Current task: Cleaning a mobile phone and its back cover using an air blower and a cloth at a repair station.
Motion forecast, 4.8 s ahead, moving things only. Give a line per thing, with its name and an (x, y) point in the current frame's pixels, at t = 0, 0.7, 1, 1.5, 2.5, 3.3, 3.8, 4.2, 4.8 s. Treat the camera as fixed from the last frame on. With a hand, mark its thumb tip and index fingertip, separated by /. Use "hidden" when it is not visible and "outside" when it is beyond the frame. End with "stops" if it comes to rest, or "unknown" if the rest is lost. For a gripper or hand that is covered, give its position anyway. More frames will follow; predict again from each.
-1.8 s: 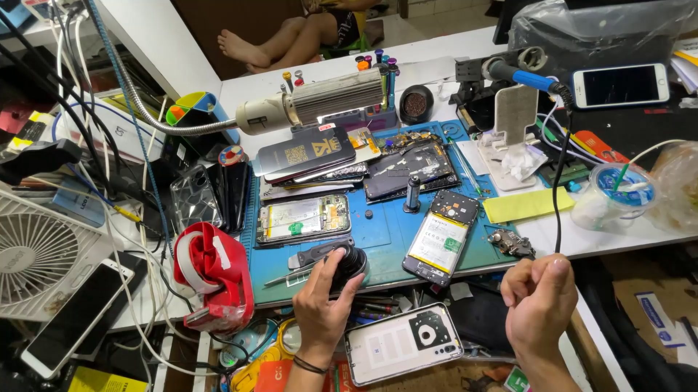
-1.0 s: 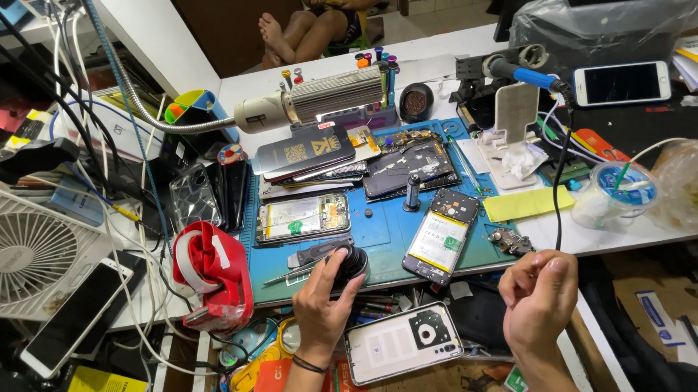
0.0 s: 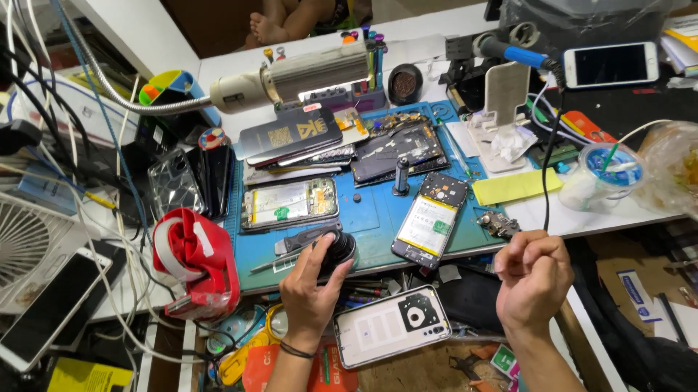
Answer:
left hand: (349, 262)/(328, 237) (348, 262)/(328, 236) (348, 260)/(328, 237) (339, 260)/(313, 235) (352, 264)/(336, 238) (342, 260)/(319, 236) stops
right hand: (529, 262)/(529, 266) (551, 247)/(528, 263) (549, 244)/(530, 263) (585, 254)/(527, 261) (577, 249)/(528, 255) stops

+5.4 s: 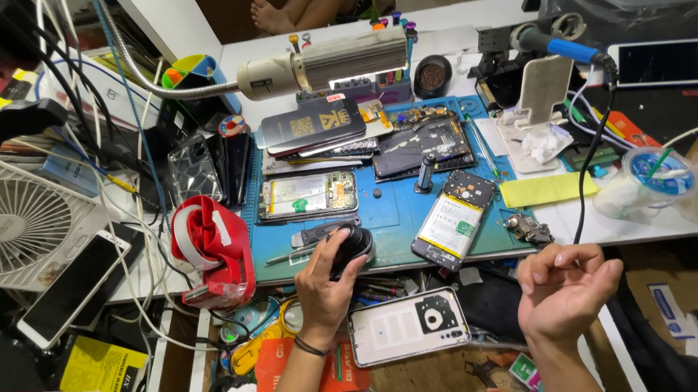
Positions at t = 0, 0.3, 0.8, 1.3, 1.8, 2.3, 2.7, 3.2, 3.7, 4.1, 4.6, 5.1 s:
black round magnifier loupe: (356, 243) (355, 242) (352, 238) (354, 239) (364, 246) (359, 245) (352, 241) (321, 389) hidden hidden hidden hidden
white phone back cover: (408, 327) (408, 327) (408, 327) (408, 327) (408, 327) (408, 327) (408, 327) (415, 333) (459, 326) (401, 301) (459, 312) (451, 318)
left hand: (363, 258)/(343, 232) (363, 257)/(343, 232) (361, 254)/(341, 230) (363, 255)/(342, 230) (373, 260)/(361, 238) (369, 259)/(351, 236) (361, 255)/(339, 233) outside/(345, 359) outside (332, 332)/(348, 314) (399, 335)/(398, 372) (367, 259)/(354, 259)
right hand: (617, 263)/(559, 266) (616, 262)/(557, 265) (597, 257)/(544, 263) (599, 257)/(545, 263) (605, 260)/(549, 263) (599, 302)/(556, 322) (416, 354)/(404, 374) (422, 343)/outside (474, 333)/(474, 389) (418, 300)/(426, 356) (484, 312)/(424, 254) (479, 313)/(414, 265)

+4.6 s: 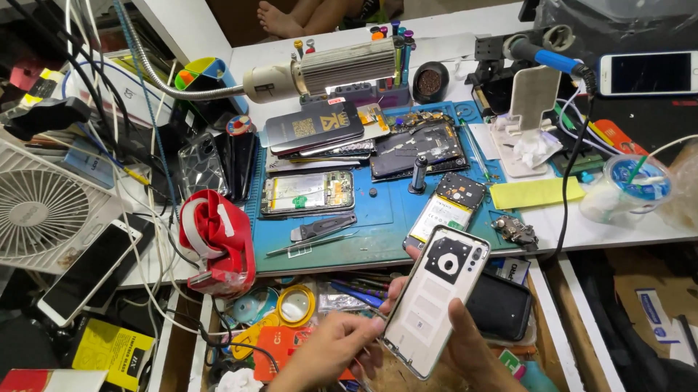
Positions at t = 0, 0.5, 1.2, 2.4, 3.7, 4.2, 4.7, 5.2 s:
white phone back cover: (435, 301) (430, 305) (424, 308) (414, 315) (413, 314) (409, 313) (412, 314) (418, 313)
left hand: (384, 324)/(382, 358) (360, 254)/(347, 253) (378, 263)/(379, 262) (396, 284)/(398, 286) (399, 281)/(399, 284) (401, 278)/(396, 284) (401, 279)/(397, 282) (385, 284)/(383, 287)
right hand: (455, 299)/(409, 248) (452, 301)/(401, 260) (443, 302)/(395, 263) (400, 349)/(392, 277) (398, 329)/(398, 272) (403, 322)/(407, 262) (409, 319)/(407, 266) (425, 319)/(406, 264)

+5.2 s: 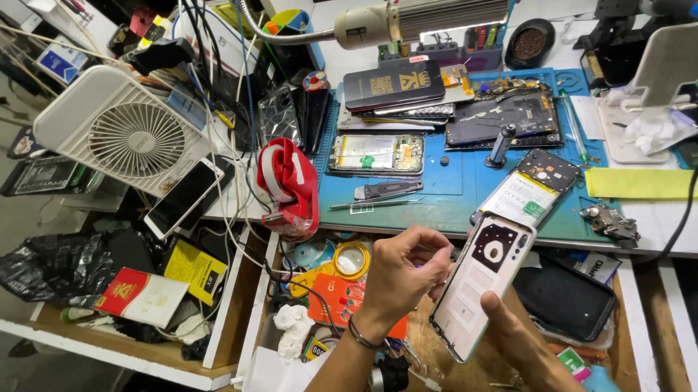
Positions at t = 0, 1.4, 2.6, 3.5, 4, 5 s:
white phone back cover: (482, 286) (481, 290) (469, 291) (471, 295) (470, 297) (465, 298)
left hand: (452, 250)/(449, 252) (456, 266)/(445, 234) (460, 267)/(409, 204) (462, 262)/(397, 198) (461, 261)/(397, 197) (453, 259)/(393, 197)
right hand: (488, 293)/(471, 239) (480, 306)/(465, 243) (441, 329)/(452, 249) (441, 330)/(449, 257) (440, 333)/(447, 255) (464, 311)/(442, 255)

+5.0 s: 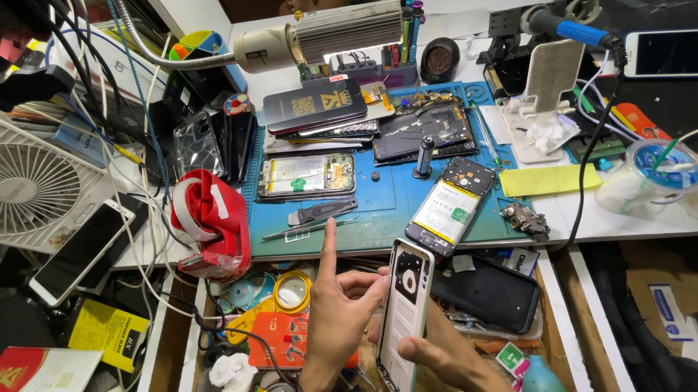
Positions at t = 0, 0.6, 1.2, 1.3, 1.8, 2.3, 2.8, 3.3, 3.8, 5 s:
white phone back cover: (405, 317) (408, 314) (404, 316) (402, 316) (405, 314) (409, 311) (479, 288) (565, 261) (564, 285) (574, 267)
black phone with exposed yellow-edged battery: (450, 207) (450, 207) (450, 207) (450, 207) (450, 207) (450, 207) (450, 207) (450, 207) (455, 205) (430, 233)
left hand: (389, 277)/(324, 220) (380, 275)/(321, 220) (389, 281)/(326, 219) (387, 280)/(324, 218) (389, 277)/(327, 217) (382, 275)/(330, 218) (366, 257)/(337, 214) (474, 247)/(452, 177) (469, 249)/(450, 178) (438, 283)/(415, 213)
right hand: (402, 334)/(381, 273) (405, 334)/(384, 268) (397, 343)/(379, 270) (399, 342)/(380, 272) (403, 334)/(380, 272) (409, 329)/(383, 269) (525, 290)/(449, 235) (662, 271)/(522, 206) (663, 294)/(508, 235) (677, 280)/(527, 211)

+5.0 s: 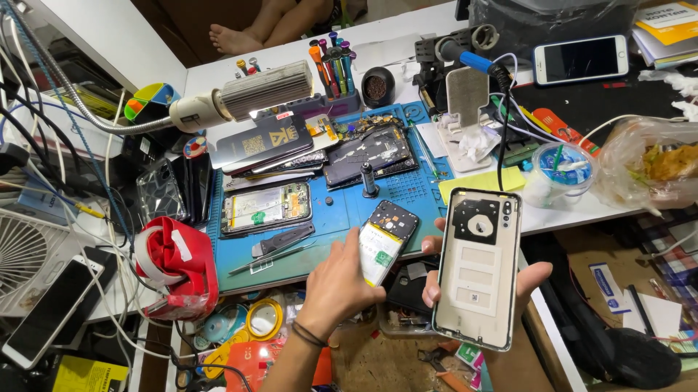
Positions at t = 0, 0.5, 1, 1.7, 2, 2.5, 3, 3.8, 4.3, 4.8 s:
white phone back cover: (477, 268) (406, 298) (400, 306) (388, 299) (383, 301) (393, 308) (393, 312) (388, 307) (387, 303) (387, 301)
black phone with exposed yellow-edged battery: (381, 246) (331, 281) (322, 290) (289, 306) (299, 314) (347, 300) (351, 308) (342, 308) (334, 308) (326, 310)
left hand: (384, 293)/(360, 231) (349, 326)/(315, 268) (324, 311)/(316, 280) (256, 304)/(301, 281) (283, 318)/(268, 269) (338, 307)/(299, 255) (342, 304)/(336, 261) (335, 305)/(329, 262) (323, 310)/(337, 268) (320, 312)/(342, 275)
right hand: (549, 270)/(440, 223) (456, 287)/(368, 255) (444, 293)/(356, 267) (426, 282)/(356, 260) (418, 287)/(354, 261) (412, 308)/(352, 293) (408, 317)/(351, 285) (420, 298)/(344, 285) (430, 279)/(353, 263) (436, 269)/(355, 260)

